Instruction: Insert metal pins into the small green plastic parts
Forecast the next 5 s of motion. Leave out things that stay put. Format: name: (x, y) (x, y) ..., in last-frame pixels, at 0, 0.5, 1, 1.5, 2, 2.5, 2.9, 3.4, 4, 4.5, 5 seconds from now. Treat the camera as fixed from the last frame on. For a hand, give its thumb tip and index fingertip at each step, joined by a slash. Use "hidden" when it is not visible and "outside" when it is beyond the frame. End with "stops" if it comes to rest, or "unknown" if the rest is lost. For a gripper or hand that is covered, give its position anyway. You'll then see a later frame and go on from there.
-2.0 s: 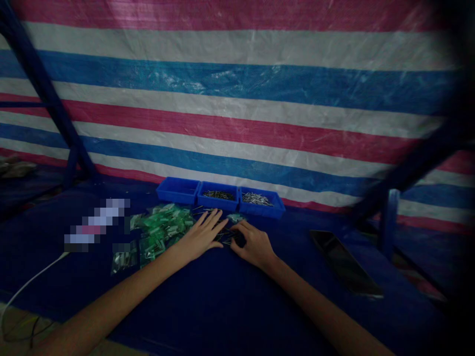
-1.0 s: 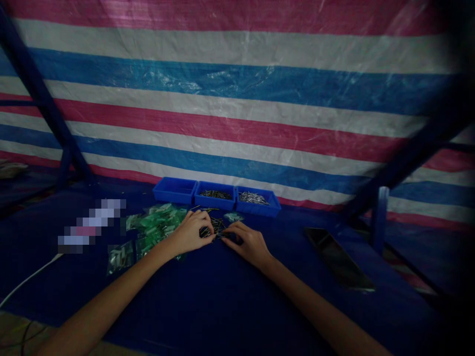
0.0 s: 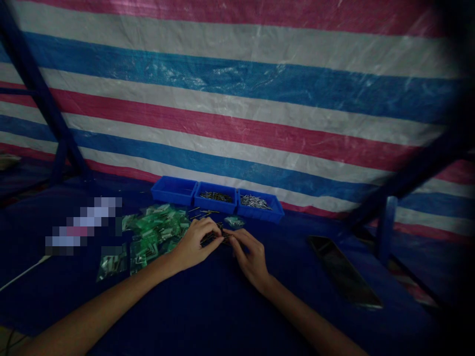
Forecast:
thin metal pin: (224, 235) (221, 230) (223, 203) hidden hidden hidden hidden hidden hidden hidden hidden
thin metal pin: hidden hidden hidden (216, 249) (216, 249) (216, 249) (216, 249) (216, 249) (216, 249) (218, 239) (212, 220)
left hand: (222, 237)/(221, 239) (218, 230)/(217, 231) (211, 246)/(201, 241) (206, 242)/(204, 242) (214, 225)/(214, 220) (211, 221)/(212, 219) (213, 224)/(214, 222) (219, 233)/(215, 230) (217, 265)/(207, 256) (214, 240)/(213, 239) (211, 217)/(209, 219)
right hand: (230, 239)/(222, 232) (228, 237)/(223, 230) (224, 207)/(222, 197) (229, 241)/(228, 242) (220, 225)/(217, 225) (216, 223)/(213, 220) (219, 221)/(218, 222) (223, 229)/(220, 229) (223, 247)/(216, 240) (224, 239)/(222, 239) (213, 228)/(212, 227)

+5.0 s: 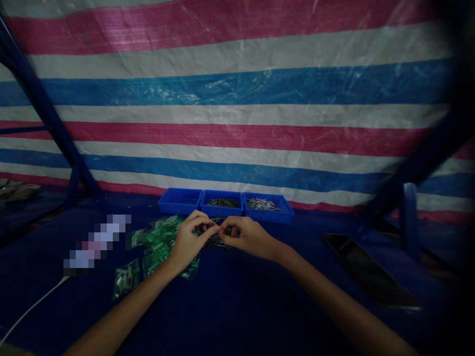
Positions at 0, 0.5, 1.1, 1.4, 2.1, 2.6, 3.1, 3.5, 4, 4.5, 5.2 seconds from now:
thin metal pin: (218, 227) (235, 209) hidden hidden hidden hidden hidden hidden hidden hidden hidden
thin metal pin: hidden hidden hidden hidden (223, 232) (221, 224) (221, 223) (235, 218) hidden hidden hidden
left hand: (218, 225)/(216, 227) (217, 231)/(213, 211) (227, 257)/(230, 253) (225, 250)/(230, 242) (225, 237)/(226, 238) (219, 228)/(221, 226) (217, 227)/(218, 227) (221, 240)/(217, 234) (215, 240)/(215, 239) (215, 242)/(218, 243) (219, 239)/(217, 237)
right hand: (221, 235)/(220, 235) (238, 201)/(233, 204) (235, 246)/(231, 241) (233, 234)/(229, 232) (223, 229)/(222, 227) (223, 221)/(222, 224) (224, 223)/(222, 226) (237, 208)/(233, 213) (239, 233)/(235, 229) (238, 237)/(231, 231) (235, 232)/(229, 223)

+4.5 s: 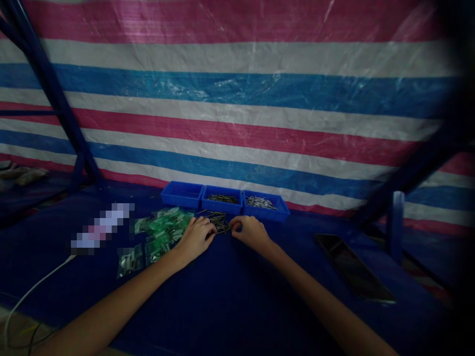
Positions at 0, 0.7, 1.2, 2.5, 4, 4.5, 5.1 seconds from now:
thin metal pin: hidden hidden hidden (223, 231) (222, 231) (222, 229) (237, 217)
left hand: (214, 234)/(217, 235) (219, 231)/(217, 229) (222, 231)/(221, 217) (223, 228)/(223, 228) (222, 235)/(220, 233) (220, 230)/(219, 229) (221, 235)/(217, 231)
right hand: (236, 231)/(230, 225) (234, 225)/(228, 217) (237, 223)/(228, 218) (225, 235)/(223, 232) (227, 232)/(222, 228) (227, 230)/(225, 230) (239, 219)/(236, 216)

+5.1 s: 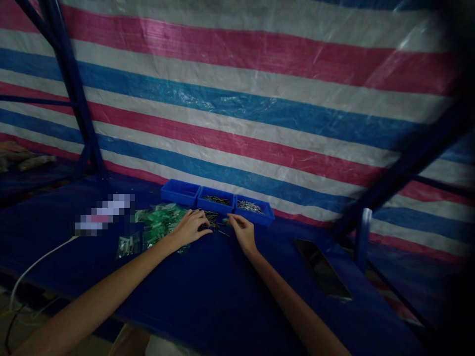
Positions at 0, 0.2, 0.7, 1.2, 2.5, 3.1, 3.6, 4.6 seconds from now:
thin metal pin: hidden hidden hidden (222, 222) (218, 219) (226, 199) hidden hidden
left hand: (212, 231)/(209, 227) (209, 227)/(207, 224) (212, 227)/(212, 228) (216, 228)/(212, 233) (214, 221)/(214, 218) (207, 216)/(211, 213) (207, 218)/(213, 217) (215, 232)/(214, 231)
right hand: (230, 218)/(227, 216) (232, 216)/(229, 219) (229, 223)/(227, 220) (228, 228)/(222, 222) (221, 218)/(218, 220) (229, 203)/(228, 194) (210, 233)/(208, 230) (217, 225)/(216, 226)

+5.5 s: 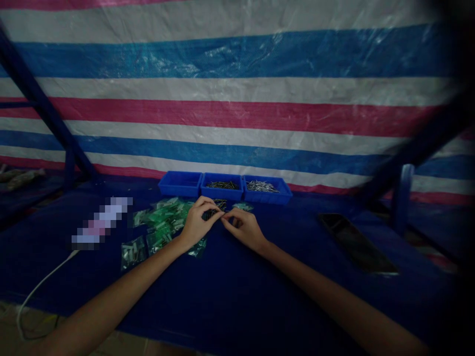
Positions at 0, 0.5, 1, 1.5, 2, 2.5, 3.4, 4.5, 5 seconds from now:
thin metal pin: (223, 215) (225, 212) (230, 207) (232, 198) hidden hidden hidden hidden hidden
left hand: (222, 212)/(221, 211) (228, 218)/(224, 217) (230, 222)/(233, 215) (232, 226)/(233, 228) (216, 208)/(219, 212) (218, 208)/(217, 211) (225, 217)/(225, 214) stops
right hand: (224, 220)/(221, 220) (228, 211)/(225, 213) (233, 205)/(229, 204) (235, 199)/(229, 197) (234, 212)/(228, 211) (234, 210)/(226, 201) (231, 215)/(228, 212) (228, 217)/(223, 215) (231, 214)/(225, 212)

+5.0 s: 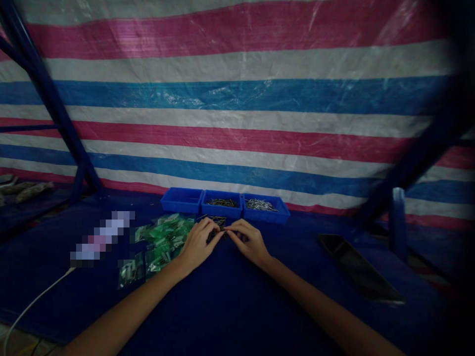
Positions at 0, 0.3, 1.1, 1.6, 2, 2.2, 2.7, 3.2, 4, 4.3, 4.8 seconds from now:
thin metal pin: (224, 230) (225, 226) (223, 230) (224, 230) (222, 233) (223, 231) (229, 216) hidden hidden hidden hidden
left hand: (221, 232)/(220, 232) (218, 230)/(219, 227) (220, 232)/(221, 230) (220, 232)/(221, 226) (222, 233)/(222, 231) (223, 236)/(222, 233) (233, 255)/(237, 251) (228, 248)/(223, 251) (221, 239)/(221, 237) (223, 237)/(223, 236) (223, 238)/(225, 237)
right hand: (229, 232)/(224, 230) (231, 226)/(227, 225) (229, 233)/(225, 230) (228, 232)/(226, 230) (226, 236)/(224, 234) (226, 233)/(224, 231) (231, 218)/(226, 214) (227, 235)/(225, 231) (228, 233)/(226, 229) (228, 234)/(226, 225) (227, 239)/(220, 227)

